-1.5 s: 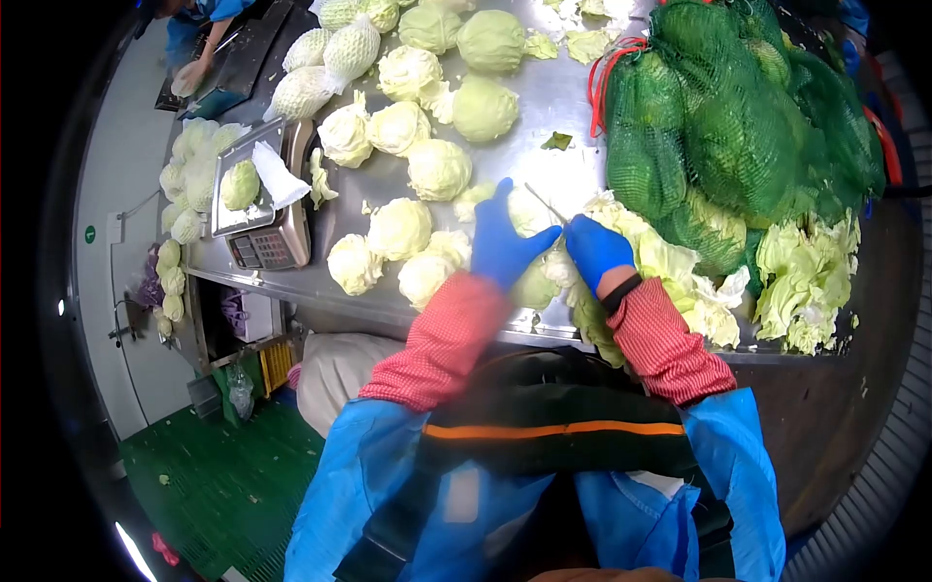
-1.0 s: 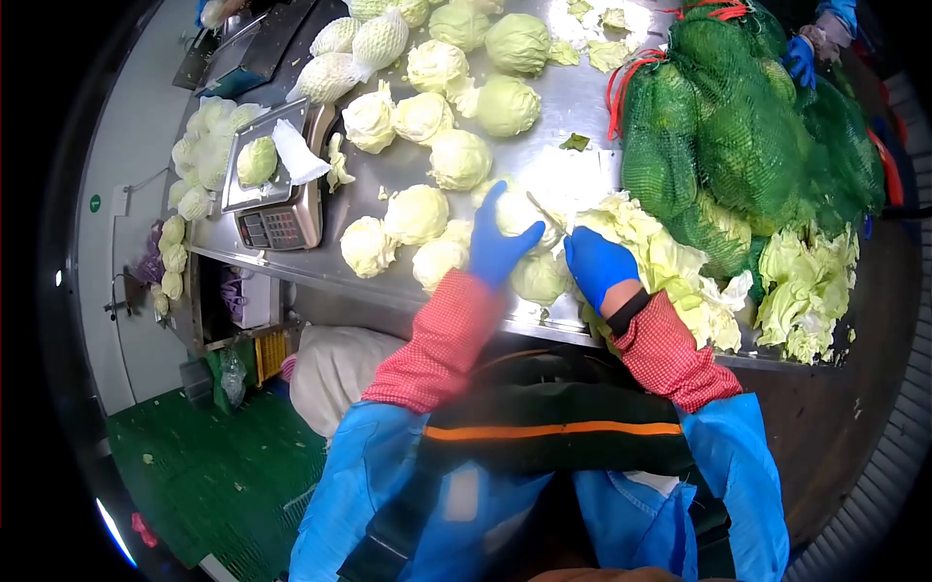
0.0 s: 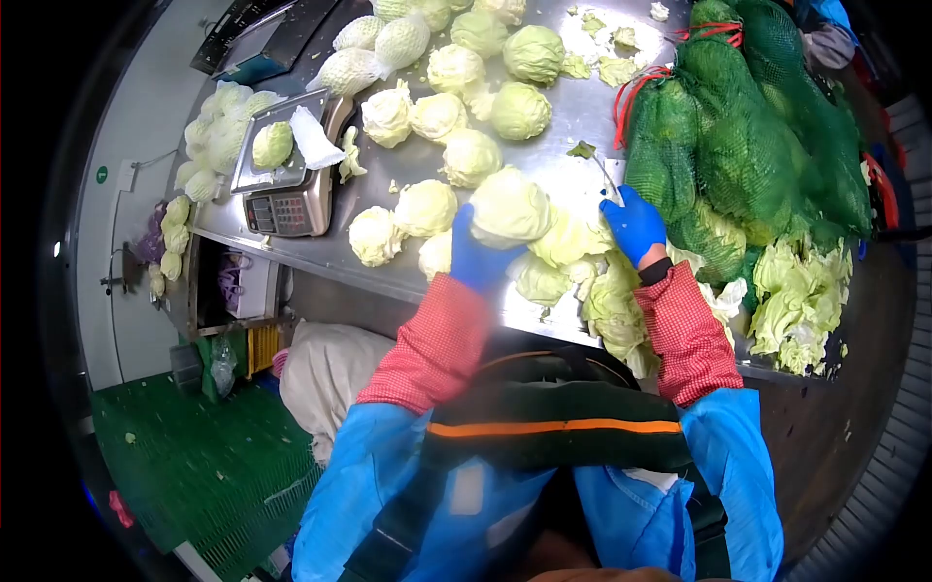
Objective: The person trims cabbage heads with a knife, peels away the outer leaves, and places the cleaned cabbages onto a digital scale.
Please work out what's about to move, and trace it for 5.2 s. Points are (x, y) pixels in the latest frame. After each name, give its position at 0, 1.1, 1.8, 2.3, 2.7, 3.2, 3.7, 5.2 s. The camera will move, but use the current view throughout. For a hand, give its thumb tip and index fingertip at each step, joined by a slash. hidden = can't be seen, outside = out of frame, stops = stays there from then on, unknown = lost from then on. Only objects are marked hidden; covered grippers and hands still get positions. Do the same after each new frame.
curved trimming knife: (610, 182) (595, 179) (559, 216) (584, 201) (642, 199) (603, 187) (562, 240) (598, 206)
pale green cabbage head: (510, 208) (523, 226) (534, 251) (535, 246) (534, 245) (553, 225) (552, 236) (557, 243)
left hand: (467, 201)/(508, 183) (564, 254)/(545, 197) (572, 274)/(573, 245) (571, 265)/(578, 232) (575, 263)/(568, 233) (557, 278)/(520, 204) (571, 265)/(524, 206) (529, 227)/(546, 210)
right hand: (607, 202)/(615, 194) (574, 256)/(596, 185) (571, 259)/(576, 246) (571, 255)/(573, 213) (609, 254)/(613, 248) (583, 236)/(583, 210) (586, 268)/(589, 263) (570, 260)/(607, 206)

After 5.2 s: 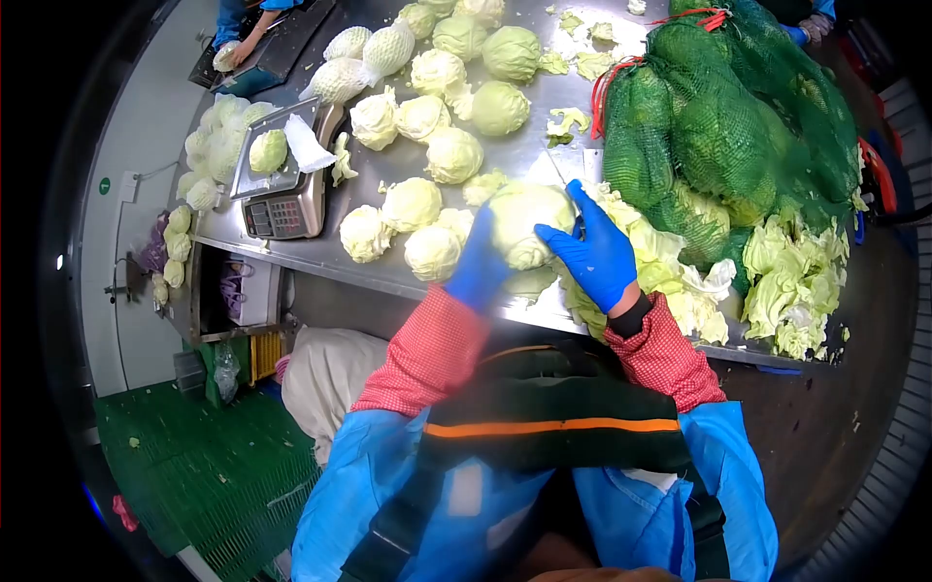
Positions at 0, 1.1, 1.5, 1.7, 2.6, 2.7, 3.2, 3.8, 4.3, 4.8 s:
curved trimming knife: (565, 186) (565, 195) (613, 192) (555, 169) (537, 184) (522, 194) (534, 221) (530, 209) (540, 235) (551, 235)
pale green cabbage head: (529, 226) (526, 254) (503, 232) (530, 225) (475, 230) (425, 211) hidden hidden hidden (324, 175)
whitish cabbage head: (374, 119) (374, 119) (374, 119) (374, 119) (374, 119) (374, 119) (374, 119) (366, 119) (355, 130) (344, 131)
white foam net sleeve: (306, 143) (306, 143) (306, 143) (306, 143) (306, 143) (306, 143) (310, 135) (298, 99) stops
left hand: (500, 211)/(520, 197) (489, 225)/(529, 221) (507, 229)/(521, 209) (551, 244)/(557, 210) (459, 210)/(470, 185) (416, 194)/(435, 174) (372, 161)/(343, 135) (340, 116)/(357, 110) (368, 127)/(333, 113) (458, 65)/(417, 56)
right hand: (538, 239)/(576, 187) (555, 259)/(557, 226) (592, 230)/(604, 204) (536, 247)/(566, 182) (524, 231)/(522, 214) (516, 229)/(512, 222) (536, 238)/(541, 222) (534, 228)/(539, 220) (548, 251)/(555, 253) (563, 250)/(564, 249)

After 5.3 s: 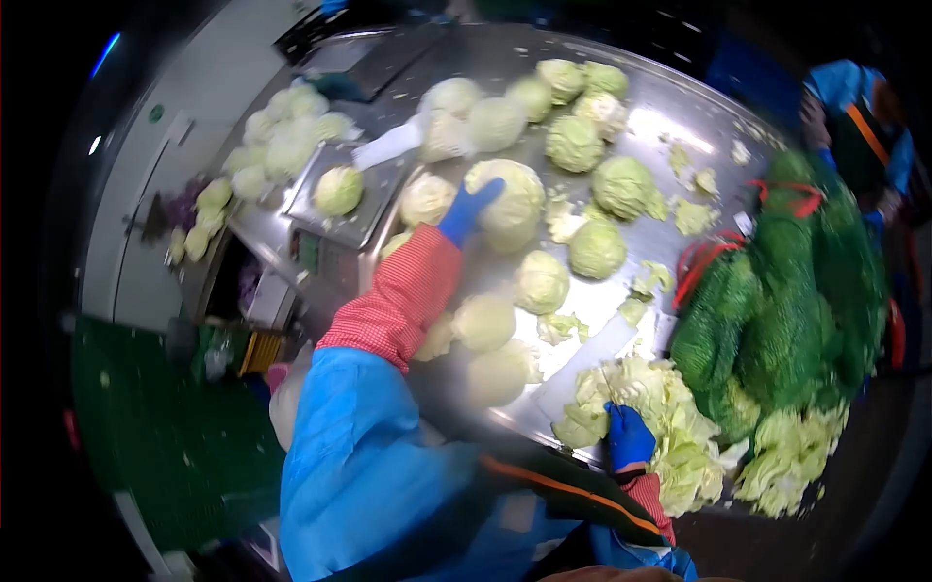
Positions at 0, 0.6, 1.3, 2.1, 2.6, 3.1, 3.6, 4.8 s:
curved trimming knife: (604, 388) (599, 382) (553, 343) (570, 365) (565, 370) (559, 371) (558, 368) (616, 331)
pale leafy cabbage head: (504, 204) (374, 242) (459, 270) (459, 270) (459, 270) (459, 270) hidden (575, 353)
small green cabbage head: (338, 191) (338, 191) (338, 191) (465, 246) (474, 243) (357, 178) (339, 183) (339, 183)
left hand: (499, 182)/(500, 175) (416, 259)/(359, 196) (380, 191)/(332, 156) (484, 267)/(463, 212) (489, 258)/(479, 218) (370, 182)/(339, 149) (490, 233)/(484, 185) (578, 403)/(560, 303)
right hand: (614, 414)/(615, 409) (599, 406)/(599, 404) (555, 367)/(550, 364) (565, 379)/(564, 374) (562, 385)/(560, 380) (557, 388)/(556, 382) (552, 384)/(553, 374) (615, 353)/(595, 362)

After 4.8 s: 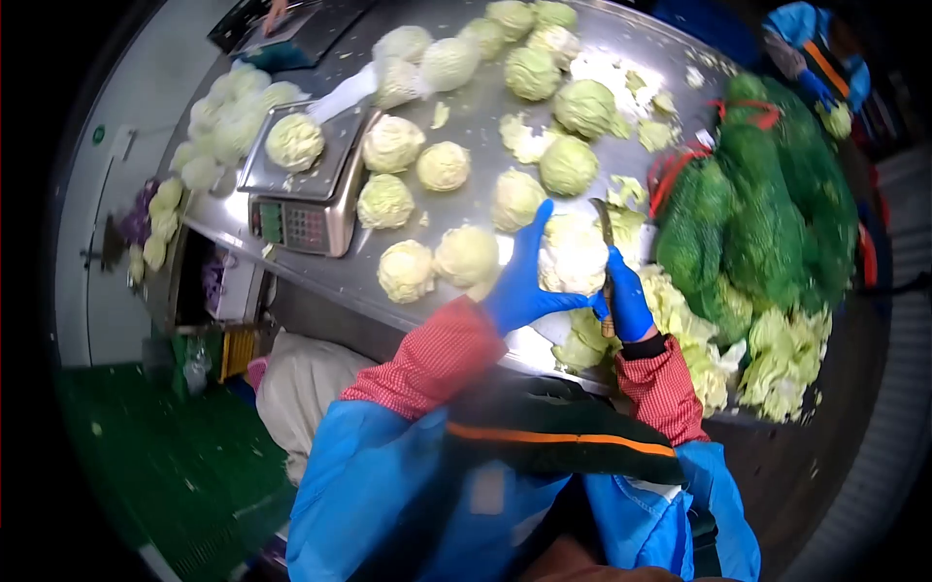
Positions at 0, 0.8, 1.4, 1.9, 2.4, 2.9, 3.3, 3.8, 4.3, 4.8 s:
curved trimming knife: (606, 233) (649, 284) (639, 306) (633, 306) (642, 315) (643, 295) (643, 282) (658, 272) (631, 297) (624, 315)
pale leafy cabbage head: (572, 253) (604, 301) (590, 330) (597, 310) (620, 309) (632, 314) (609, 309) (622, 315) (606, 322) (606, 323)
left hand: (585, 305)/(548, 207) (603, 326)/(592, 263) (584, 347)/(568, 303) (593, 335)/(578, 324) (626, 337)/(616, 275) (630, 341)/(619, 281) (612, 335)/(598, 279) (630, 313)/(644, 287) (620, 349)/(592, 286) (618, 350)/(603, 287)
right hand: (609, 254)/(589, 268) (643, 306)/(637, 294) (627, 330)/(628, 317) (626, 327)/(629, 308) (649, 348)/(650, 343) (655, 325)/(655, 328) (637, 307)/(647, 304) (658, 307)/(648, 299) (625, 340)/(629, 313) (613, 352)/(626, 312)

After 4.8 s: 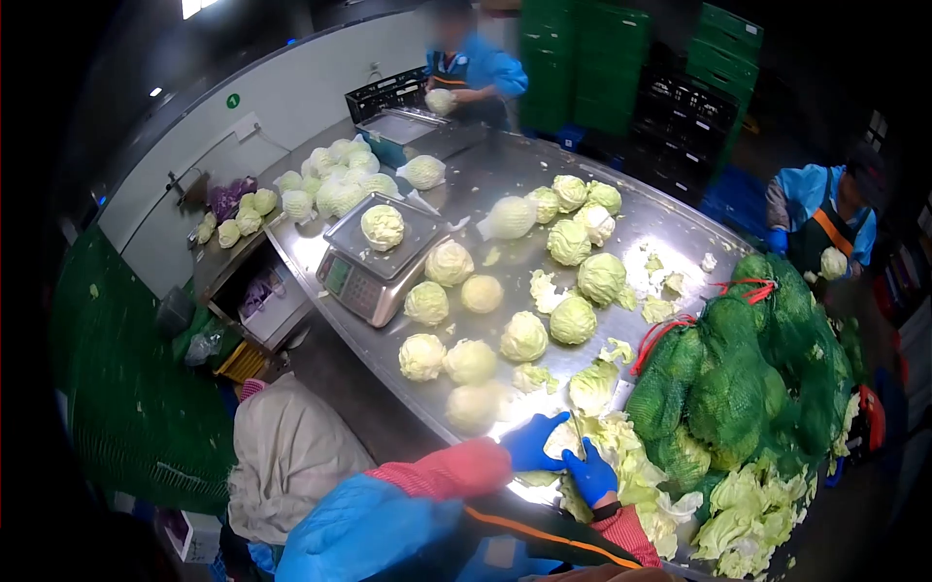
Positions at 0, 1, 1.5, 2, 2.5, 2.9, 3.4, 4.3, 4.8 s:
curved trimming knife: (580, 439) (580, 433) hidden hidden hidden (768, 345) (583, 414) hidden hidden
left hand: (566, 465)/(567, 412) (563, 460)/(565, 415) (564, 460)/(567, 416) (560, 463)/(567, 415) (579, 470)/(580, 427) (561, 466)/(568, 417) (560, 467)/(564, 415) (567, 469)/(578, 413) (562, 468)/(558, 413)
right hand: (560, 465)/(584, 440) (562, 459)/(583, 438) (567, 462)/(580, 442) (573, 478)/(571, 447) (563, 475)/(571, 449) (731, 365)/(758, 342) (569, 448)/(577, 424) (604, 399)/(608, 386) (576, 452)/(579, 435)

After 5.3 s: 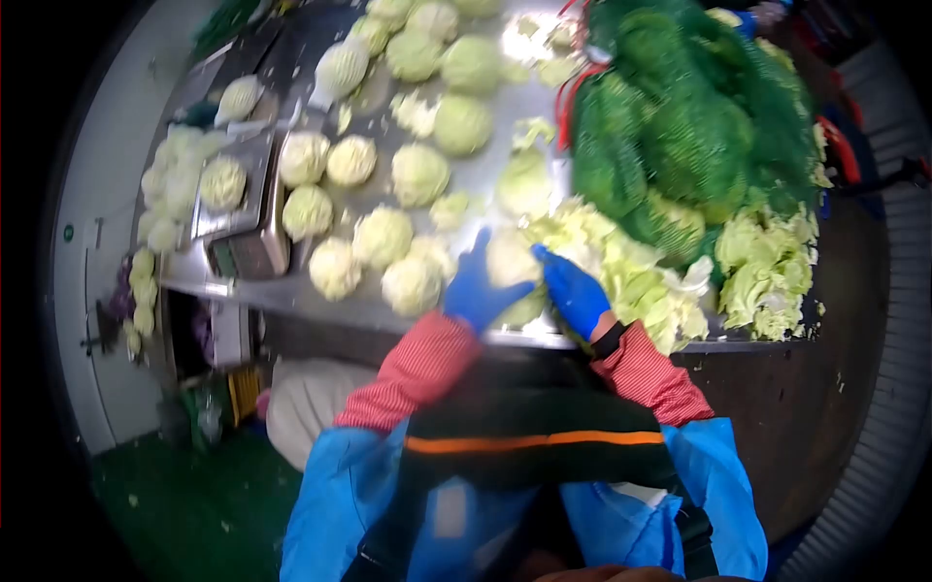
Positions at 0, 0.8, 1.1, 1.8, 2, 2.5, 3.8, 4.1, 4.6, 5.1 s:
curved trimming knife: hidden (541, 230) hidden hidden hidden hidden hidden (533, 213) (537, 237) (506, 230)
pale leafy cabbage head: (511, 258) (516, 261) (511, 271) (523, 271) (519, 272) (512, 262) (508, 279) (507, 284) (509, 287) (505, 270)
left hand: (528, 287)/(481, 232) (527, 297)/(488, 228) (521, 310)/(493, 239) (526, 306)/(501, 232) (529, 307)/(502, 232) (525, 287)/(490, 242) (512, 300)/(485, 249) (510, 313)/(486, 238) (493, 307)/(491, 244) (489, 273)/(485, 234)
right hand: (548, 274)/(541, 252) (550, 260)/(550, 259) (526, 280)/(530, 256) (557, 231)/(547, 214) (541, 274)/(524, 254) (549, 271)/(542, 254) (542, 243)/(555, 230) (537, 239)/(536, 239) (556, 271)/(551, 279) (518, 286)/(537, 214)

